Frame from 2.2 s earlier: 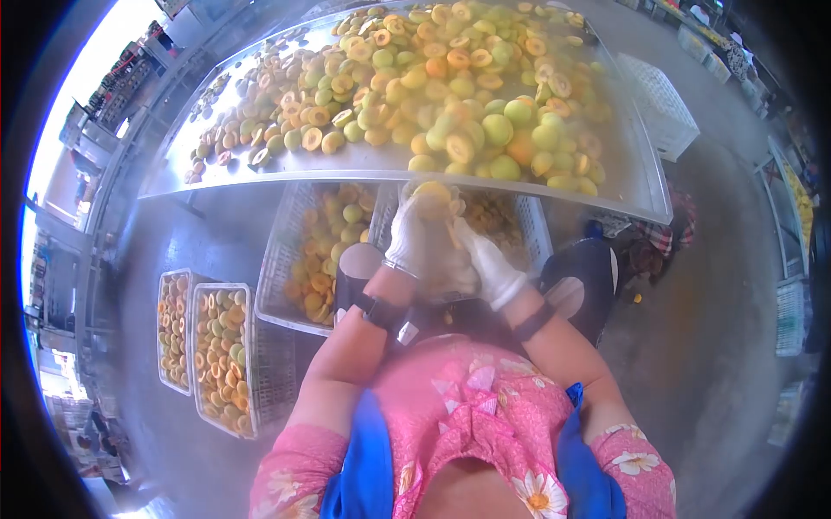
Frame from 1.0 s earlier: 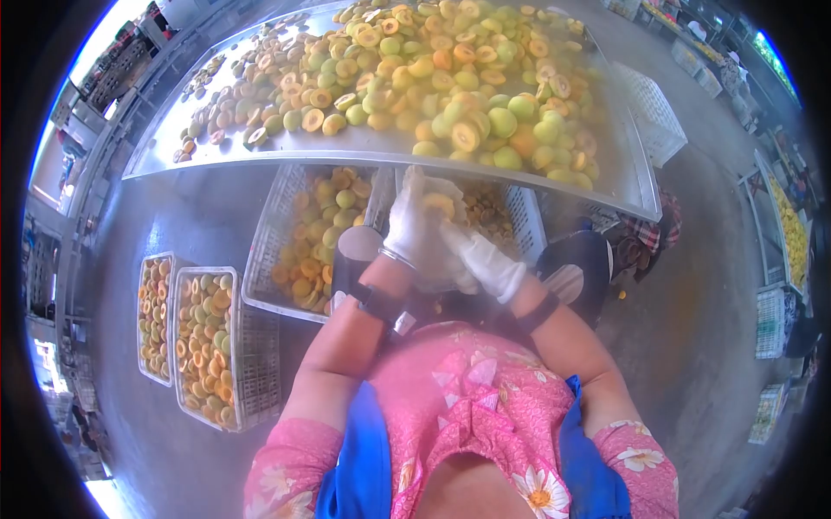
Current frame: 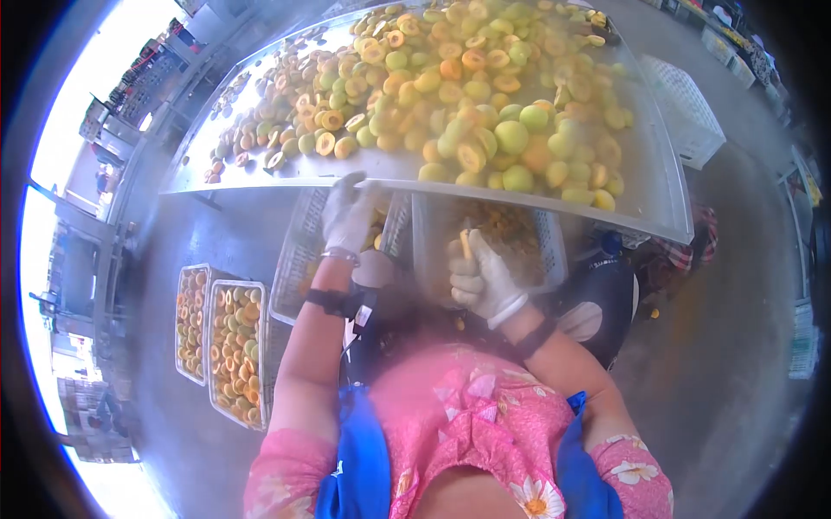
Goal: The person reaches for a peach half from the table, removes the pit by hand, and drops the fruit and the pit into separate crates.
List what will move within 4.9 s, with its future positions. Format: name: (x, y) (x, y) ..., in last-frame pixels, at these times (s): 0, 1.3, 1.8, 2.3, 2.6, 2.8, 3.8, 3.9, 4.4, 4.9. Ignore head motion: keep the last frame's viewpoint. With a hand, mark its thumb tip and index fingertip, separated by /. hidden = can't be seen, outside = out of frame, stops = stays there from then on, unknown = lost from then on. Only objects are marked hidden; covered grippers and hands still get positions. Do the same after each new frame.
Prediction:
small pitting knife: (466, 244) (437, 243) (429, 252) (424, 269) (430, 271) (423, 275) (452, 268) (473, 247) (488, 235) hidden
yellow-green peach half: (434, 173) (427, 223) (417, 232) (421, 241) (418, 248) (420, 251) (434, 234) (390, 214) hidden hidden
left hand: (374, 185)/(364, 177) (404, 216)/(424, 206) (386, 223)/(414, 217) (394, 223)/(416, 222) (390, 231)/(417, 229) (387, 220)/(422, 235) (405, 195)/(427, 210) (376, 183)/(391, 190) (451, 161)/(439, 134) (422, 141)/(418, 136)
right hand: (478, 231)/(461, 247) (429, 254)/(438, 250) (420, 259)/(422, 252) (419, 272)/(415, 281) (420, 269)/(419, 285) (421, 278)/(421, 301) (473, 256)/(460, 285) (486, 248)/(472, 269) (488, 238)/(477, 257) (475, 279)/(486, 275)

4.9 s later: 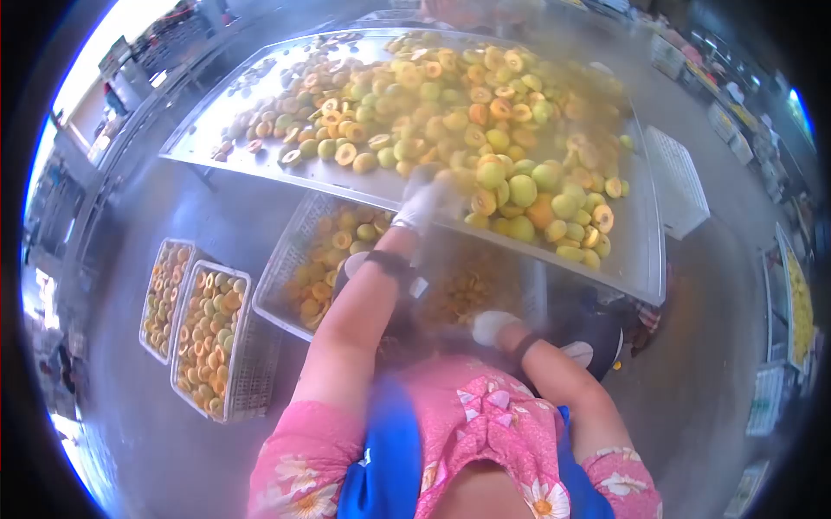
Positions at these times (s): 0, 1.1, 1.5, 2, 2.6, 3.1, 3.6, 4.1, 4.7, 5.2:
small pitting knife: hidden (471, 251) (479, 257) (466, 322) (438, 272) (443, 288) (446, 287) (449, 283) (467, 271) (461, 281)
orange peach half: (448, 182) (456, 240) (460, 250) (413, 243) (424, 262) (437, 271) (439, 267) (440, 263) (469, 253) (468, 270)
left hand: (453, 179)/(446, 172) (441, 241)/(450, 222) (454, 259)/(462, 238) (395, 239)/(408, 230) (398, 242)/(431, 243) (430, 248)/(442, 264) (423, 249)/(436, 252) (430, 231)/(449, 245) (471, 221)/(475, 250) (477, 238)/(476, 263)
right hand: (465, 311)/(473, 308) (448, 261)/(467, 239) (461, 270)/(469, 261) (460, 326)/(468, 318) (430, 282)/(442, 272) (435, 299)/(445, 294) (441, 292)/(441, 284) (445, 284)/(435, 287) (469, 270)/(457, 279) (463, 280)/(458, 301)

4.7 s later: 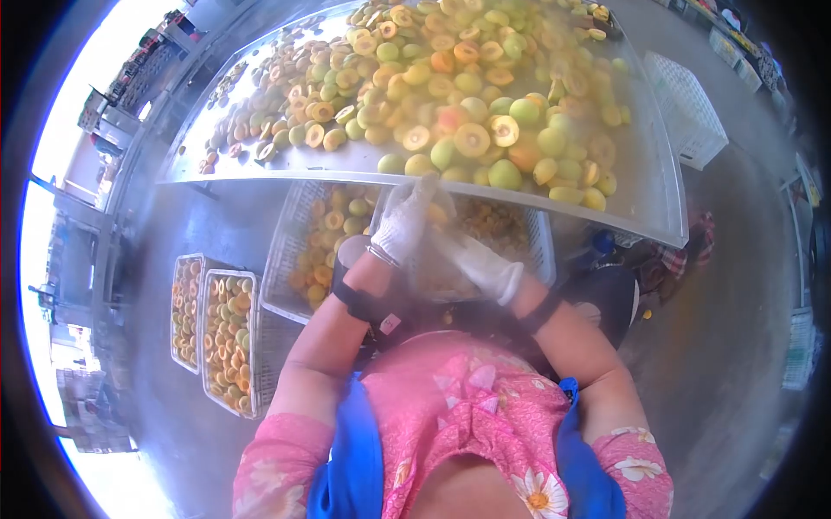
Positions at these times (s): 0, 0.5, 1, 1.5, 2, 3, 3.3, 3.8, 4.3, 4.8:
small pitting knife: (438, 234) (431, 246) (419, 256) (453, 230) (437, 221) (436, 218) (441, 221) (444, 215) (447, 205) (449, 195)
orange peach half: (436, 213) (437, 232) (428, 242) hidden hidden hidden hidden hidden hidden hidden
green-skinned peach half: (391, 165) (391, 165) (391, 165) (391, 165) (399, 174) (420, 197) (412, 196) (425, 204) (425, 199) (451, 181)
left hand: (431, 177)/(443, 209) (440, 195)/(448, 223) (435, 214)/(442, 236) (343, 179)/(343, 175) (402, 166)/(397, 147) (388, 182)/(418, 181) (379, 179)/(411, 183) (400, 189)/(426, 185) (404, 197)/(412, 186) (443, 158)/(455, 170)
right hand: (437, 233)/(431, 244) (432, 245)/(433, 269) (424, 255)/(426, 284) (462, 220)/(445, 240) (442, 211)/(427, 236) (437, 225)/(441, 223) (439, 230)/(450, 226) (441, 222)/(447, 223) (432, 222)/(424, 212) (452, 204)/(438, 197)

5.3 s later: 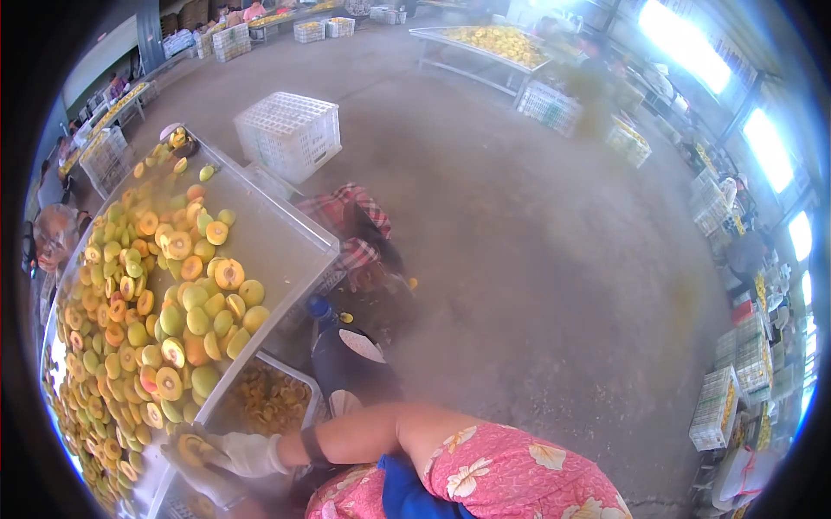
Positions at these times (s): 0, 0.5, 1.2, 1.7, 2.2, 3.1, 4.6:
small pitting knife: (208, 442) (205, 443) (200, 445) (202, 448) (207, 454) (217, 458) (200, 454)
yellow-green peach half: (170, 434) (170, 434) (170, 434) (170, 434) (170, 434) (170, 434) (189, 451)
left hand: (165, 445)/(174, 430) (180, 439)/(181, 432) (157, 445)/(170, 431) (167, 445)/(173, 438) (165, 441)/(184, 438) (159, 501)/(161, 497) (165, 460)/(169, 440)
right hand: (207, 457)/(195, 439) (213, 461)/(215, 465) (198, 453)/(206, 448) (199, 453)/(205, 450) (205, 460)/(213, 461) (212, 449)/(222, 470) (206, 463)/(210, 451)

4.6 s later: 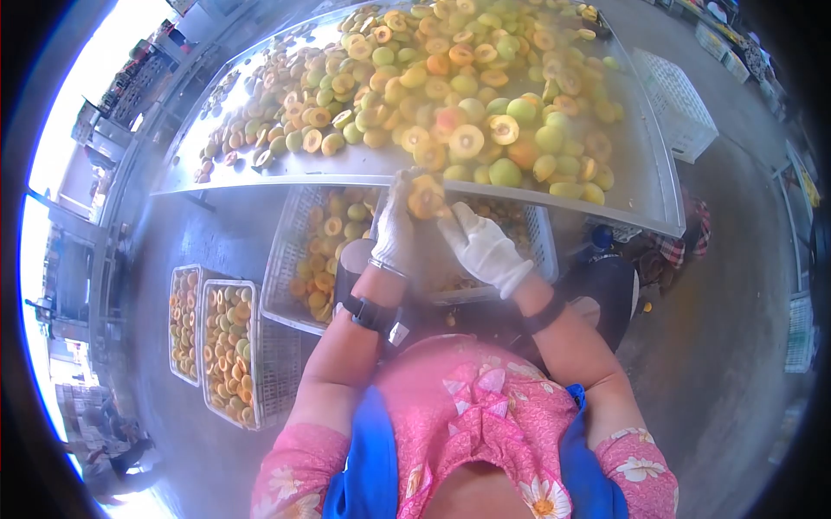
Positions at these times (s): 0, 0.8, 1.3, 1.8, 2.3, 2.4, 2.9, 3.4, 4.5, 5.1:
small pitting knife: (444, 213) (440, 246) (437, 242) (433, 238) (435, 244) (433, 242) (435, 256) (428, 257) (454, 220) (450, 220)
yellow-green peach half: (426, 197) (429, 229) (435, 257) (426, 218) (420, 228) (421, 225) (436, 239) (425, 230) hidden hidden
yellow-orange peach half: (430, 156) (430, 156) (430, 156) (430, 156) (430, 156) (430, 156) (430, 156) (430, 156) (437, 178) (430, 212)
left hand: (397, 176)/(421, 172) (424, 197)/(437, 211) (438, 221)/(437, 244) (397, 202)/(421, 201) (394, 198)/(422, 203) (400, 195)/(423, 199) (426, 206)/(448, 224) (401, 198)/(425, 210) (438, 179)/(439, 160) (409, 196)/(430, 188)
right hand: (442, 223)/(453, 221) (433, 255)/(445, 240) (433, 278)/(446, 261) (429, 247)/(444, 234) (429, 250)/(431, 245) (432, 245)/(427, 253) (437, 263)/(433, 280) (440, 251)/(430, 279) (470, 216)/(447, 238) (442, 230)/(449, 214)

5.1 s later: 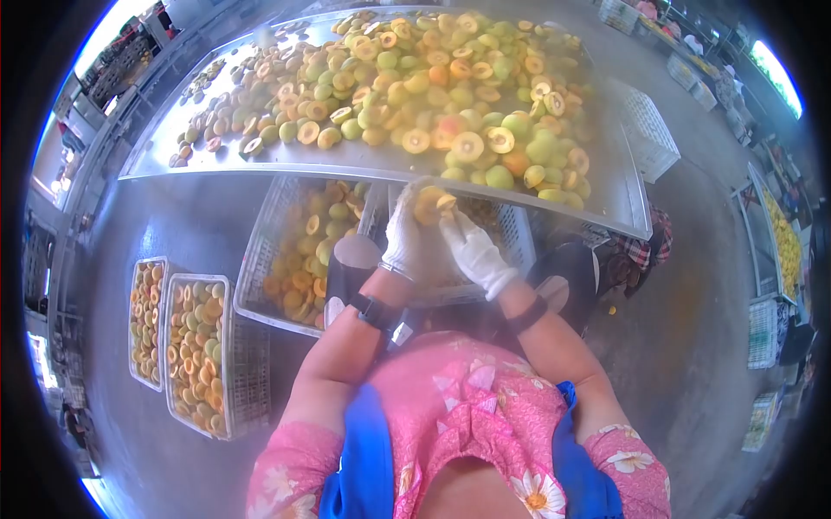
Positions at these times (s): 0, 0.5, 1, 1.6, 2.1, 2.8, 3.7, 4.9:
small pitting knife: (448, 213) (439, 228) (431, 238) (447, 230) (443, 231) (443, 216) (432, 235) (424, 240)
yellow-orange peach half: (431, 204) (428, 213) (427, 221) (360, 206) hidden hidden hidden hidden
orange-fleshed peach half: (415, 140) (415, 140) (415, 140) (415, 140) (426, 129) (426, 183) (424, 214) (428, 214)
left hand: (411, 189)/(430, 183) (404, 186)/(429, 193) (414, 189)/(434, 205) (347, 185)/(358, 185) (423, 140)/(408, 114) (405, 165)/(425, 164) (404, 187)/(427, 197) (408, 187)/(422, 211)
right hand: (443, 220)/(445, 209) (434, 234)/(431, 232) (430, 237)/(429, 263) (453, 224)/(442, 233) (445, 219)/(431, 240) (439, 220)/(437, 221) (427, 235)/(421, 237) (437, 235)/(433, 260)

